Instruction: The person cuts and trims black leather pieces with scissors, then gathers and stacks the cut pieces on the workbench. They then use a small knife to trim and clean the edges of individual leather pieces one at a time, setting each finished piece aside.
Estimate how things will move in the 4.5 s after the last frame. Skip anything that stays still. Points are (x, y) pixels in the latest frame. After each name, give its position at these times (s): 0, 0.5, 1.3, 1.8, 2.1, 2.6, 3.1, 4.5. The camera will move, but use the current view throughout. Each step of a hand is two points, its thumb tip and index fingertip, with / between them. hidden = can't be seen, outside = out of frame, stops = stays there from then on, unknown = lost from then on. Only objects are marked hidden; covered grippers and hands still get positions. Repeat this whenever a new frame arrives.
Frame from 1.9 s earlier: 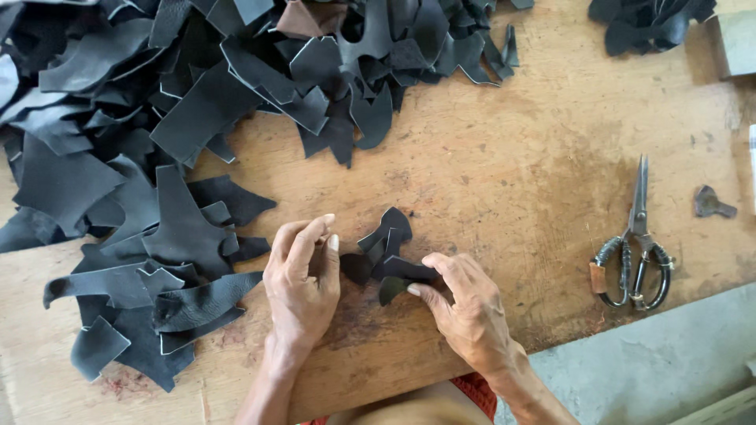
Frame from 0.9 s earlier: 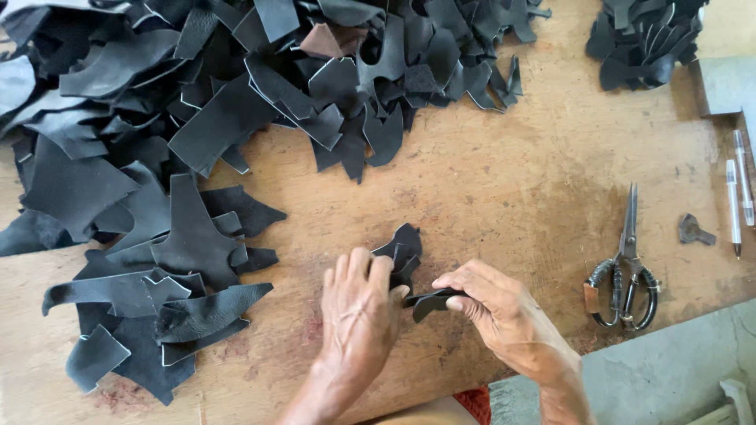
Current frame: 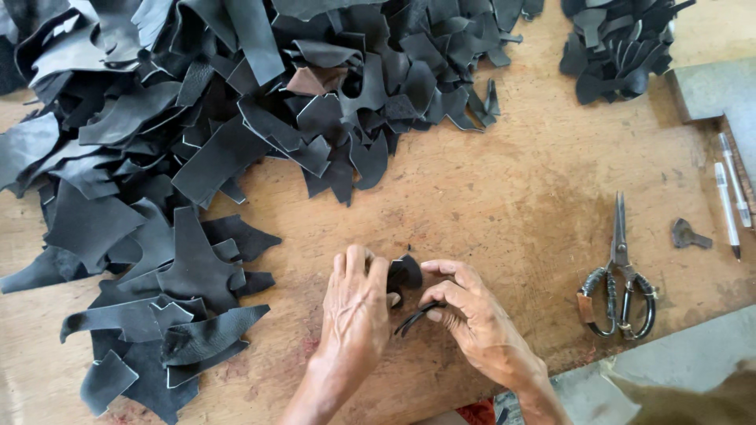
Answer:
bunch of small cut black leather pieces: (408, 289) (437, 300) (616, 84) stops
scissors with wrapped handles: (618, 269) (618, 269) (618, 269) (618, 269) (618, 269) (590, 210) (580, 206) (580, 206)
white pen: (726, 210) (726, 210) (726, 210) (726, 210) (726, 210) (726, 210) (657, 218) (476, 278)
left hand: (382, 302)/(386, 274) (430, 321)/(429, 292) (443, 250)/(448, 210) (465, 330)/(461, 299) (483, 345)/(496, 327) (517, 329)/(544, 281) (599, 270)/(621, 238) (421, 308)/(421, 279)
right hand: (431, 316)/(428, 304) (448, 299)/(451, 274) (599, 170)/(625, 144) (527, 275)/(528, 254) (552, 295)/(576, 272) (577, 277)/(605, 256) (640, 249)/(652, 235) (480, 279)/(490, 250)

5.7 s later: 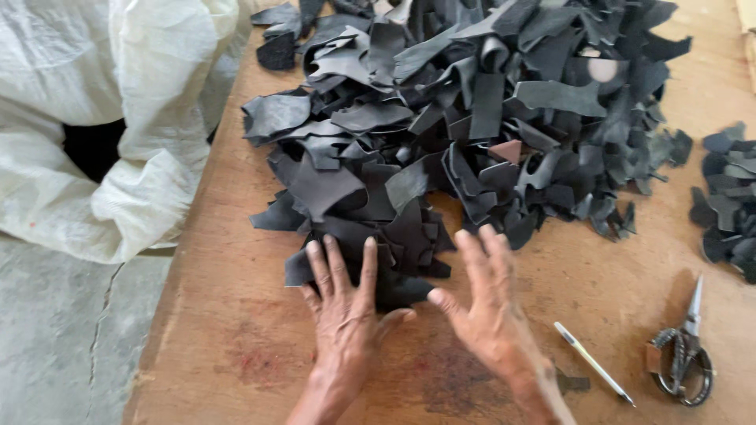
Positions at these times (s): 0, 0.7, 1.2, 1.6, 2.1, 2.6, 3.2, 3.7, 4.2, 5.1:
white pen: (594, 364) (594, 364) (594, 364) (584, 342) (612, 329) (618, 332) stops
small brown metal template: (569, 382) (569, 382) (569, 382) (569, 382) (569, 382) (567, 364) (577, 357) (591, 349) (601, 350) (508, 282)
curved textured black leather scrap: (399, 289) (436, 291) (436, 291) (436, 291) (491, 270) (486, 282) stops
black leather strip with hooked end: (373, 243) (373, 243) (373, 243) (373, 243) (373, 243) (373, 243) hidden hidden (387, 209) (412, 258)
three-pronged black leather scrap: (408, 230) (414, 222) (419, 216) stops
large heap of black leather scraps: (472, 118) (486, 85) (480, 122) stops
left hand: (415, 315)/(370, 231) (477, 185)/(492, 134) (413, 313)/(389, 234) (449, 296)/(442, 244) (432, 287)/(435, 266) (421, 277)/(428, 251) (410, 244)/(402, 214) (420, 249)/(421, 225) (379, 217)/(367, 212) (347, 216)/(344, 202)
right hand: (433, 297)/(465, 232) (482, 166)/(535, 119) (564, 298)/(574, 270) (566, 336)/(575, 330) (554, 366)/(570, 350) (545, 373)/(564, 361) (568, 366)/(593, 371) (586, 347)/(601, 345) (594, 346)/(603, 351) (493, 278)/(491, 272)

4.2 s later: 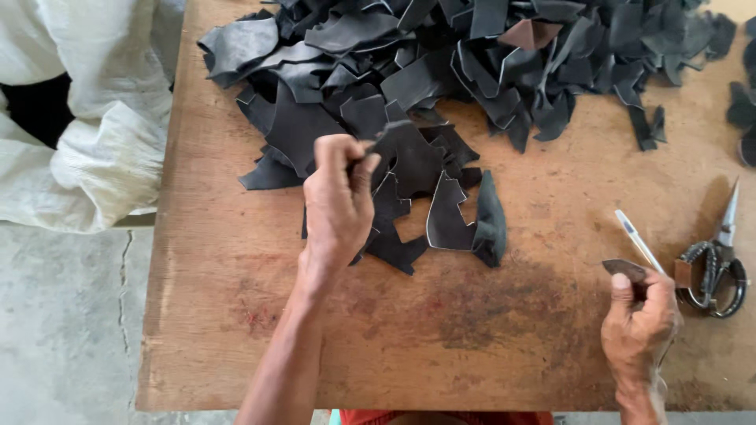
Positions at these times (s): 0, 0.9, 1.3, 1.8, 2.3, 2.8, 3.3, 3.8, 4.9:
small brown metal template: (625, 272) (517, 208) (539, 189) (548, 188) (570, 186) (565, 191) (543, 193) (537, 199) (541, 178)
black leather strip with hooked end: (380, 139) (411, 186) (411, 186) (411, 186) (411, 186) (411, 186) (429, 192) (487, 169) (465, 207)
notched white-edged black leather scrap: (449, 218) (449, 218) (449, 218) (440, 214) (439, 222) (482, 110) (531, 136) stops
jagged dark leather scrap: (393, 242) (393, 242) (396, 254) (414, 236) (477, 213) (518, 105) (530, 110) hidden hidden
three-pronged black leather scrap: (413, 159) (413, 159) (413, 159) (413, 159) (413, 159) (417, 129) (448, 133) stops
left hand: (376, 157)/(362, 152) (340, 157)/(333, 141) (389, 270)/(387, 228) (380, 241)/(385, 212) (383, 221)/(369, 189) (512, 176)/(514, 130) (393, 229)/(411, 183) (465, 171)/(465, 161) (319, 116)/(272, 89)
right hand: (614, 270)/(624, 273) (505, 210)/(503, 204) (527, 193)/(522, 187) (532, 193)/(530, 185) (552, 192)/(543, 189) (555, 195)/(551, 186) (534, 198)/(531, 190) (526, 204)/(521, 194) (531, 185)/(522, 176)

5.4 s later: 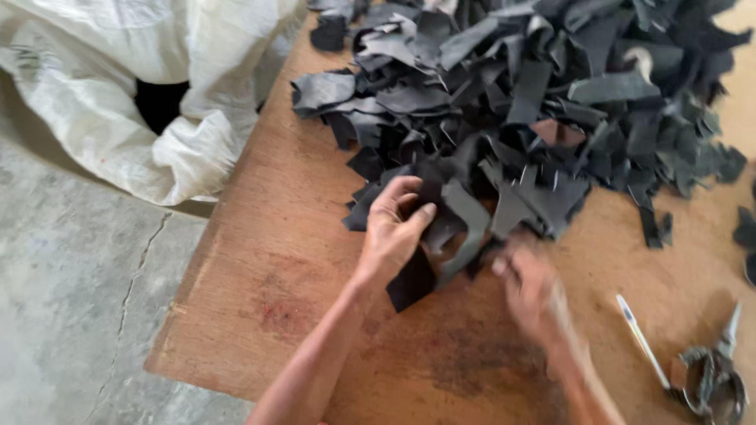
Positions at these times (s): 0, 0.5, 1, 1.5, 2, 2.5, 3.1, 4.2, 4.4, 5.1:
small brown metal template: hidden hidden hidden (513, 274) (481, 281) (472, 286) (464, 290) (535, 333) (527, 320) (561, 309)
wide pointed black leather scrap: (423, 195) (438, 199) (406, 184) (461, 242) (457, 285) stops
long bent black leather scrap: hidden hidden hidden hidden hidden hidden (431, 201) (497, 295) (506, 297) (512, 304)
three-pronged black leather scrap: (510, 210) (521, 209) (527, 202) (515, 211) stops
left hand: (437, 203)/(433, 182) (417, 201)/(422, 186) (399, 191)/(390, 177) (459, 248)/(455, 229) (359, 211)/(350, 189) (364, 217)/(344, 199) (414, 226)/(424, 193) (486, 296)/(485, 280) (486, 298)/(489, 269) (477, 267)/(484, 258)
right hand: (497, 260)/(501, 254) (493, 269)/(494, 250) (443, 219)/(440, 215) (512, 280)/(501, 270) (480, 289)/(481, 285) (472, 294)/(473, 284) (463, 296)/(470, 289) (524, 342)/(523, 325) (508, 328)/(511, 308) (551, 317)/(552, 298)

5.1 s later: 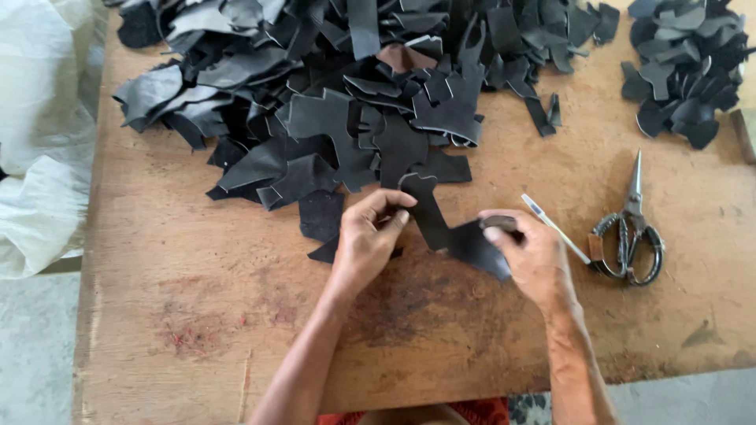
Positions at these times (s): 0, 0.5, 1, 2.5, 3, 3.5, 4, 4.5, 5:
small brown metal template: (499, 223) (491, 225) (466, 249) (422, 265) (413, 266) (411, 267) stops
long bent black leather scrap: (449, 236) (445, 240) (439, 249) (456, 251) (442, 256) stops
left hand: (406, 214)/(409, 202) (402, 223)/(407, 200) (393, 247)/(395, 232) (409, 290)/(393, 249) (399, 293)/(385, 259) (422, 345)/(419, 301) (436, 355)/(422, 301) (445, 336)/(417, 283) (427, 321)/(415, 281)
right hand: (492, 234)/(488, 216) (504, 238)/(507, 224) (483, 252)/(480, 241) (446, 274)/(450, 267) (431, 271)/(440, 264) (430, 270)/(439, 265) (428, 272)/(438, 267) (438, 277)/(442, 262) (430, 281)/(416, 261)

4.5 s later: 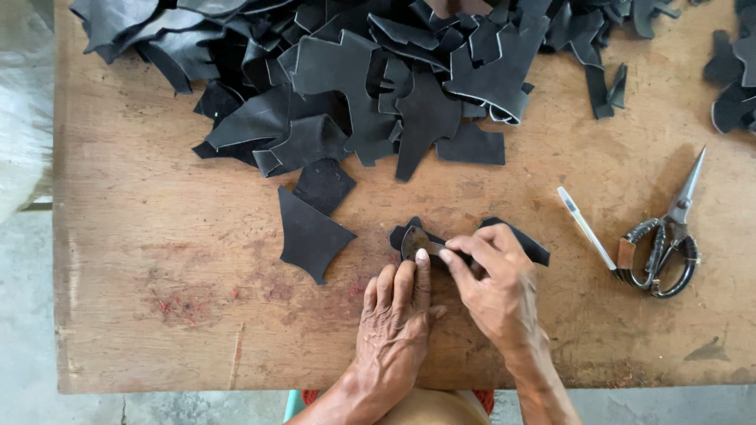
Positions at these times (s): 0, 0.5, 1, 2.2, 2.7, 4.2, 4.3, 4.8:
white pen: (587, 229) (587, 229) (587, 229) (587, 229) (587, 229) (485, 239) (479, 239) (484, 235)
left hand: (440, 310)/(420, 257) (424, 296)/(418, 257) (406, 276)/(389, 234) (403, 278)/(407, 253) (396, 278)/(430, 245) (468, 298)/(458, 247) (471, 299)/(461, 248) (475, 301)/(464, 253)
right hand: (443, 255)/(449, 240) (434, 258)/(422, 236) (429, 256)/(422, 233) (456, 256)/(455, 243) (472, 257)/(468, 246) (448, 228)/(445, 217) stops

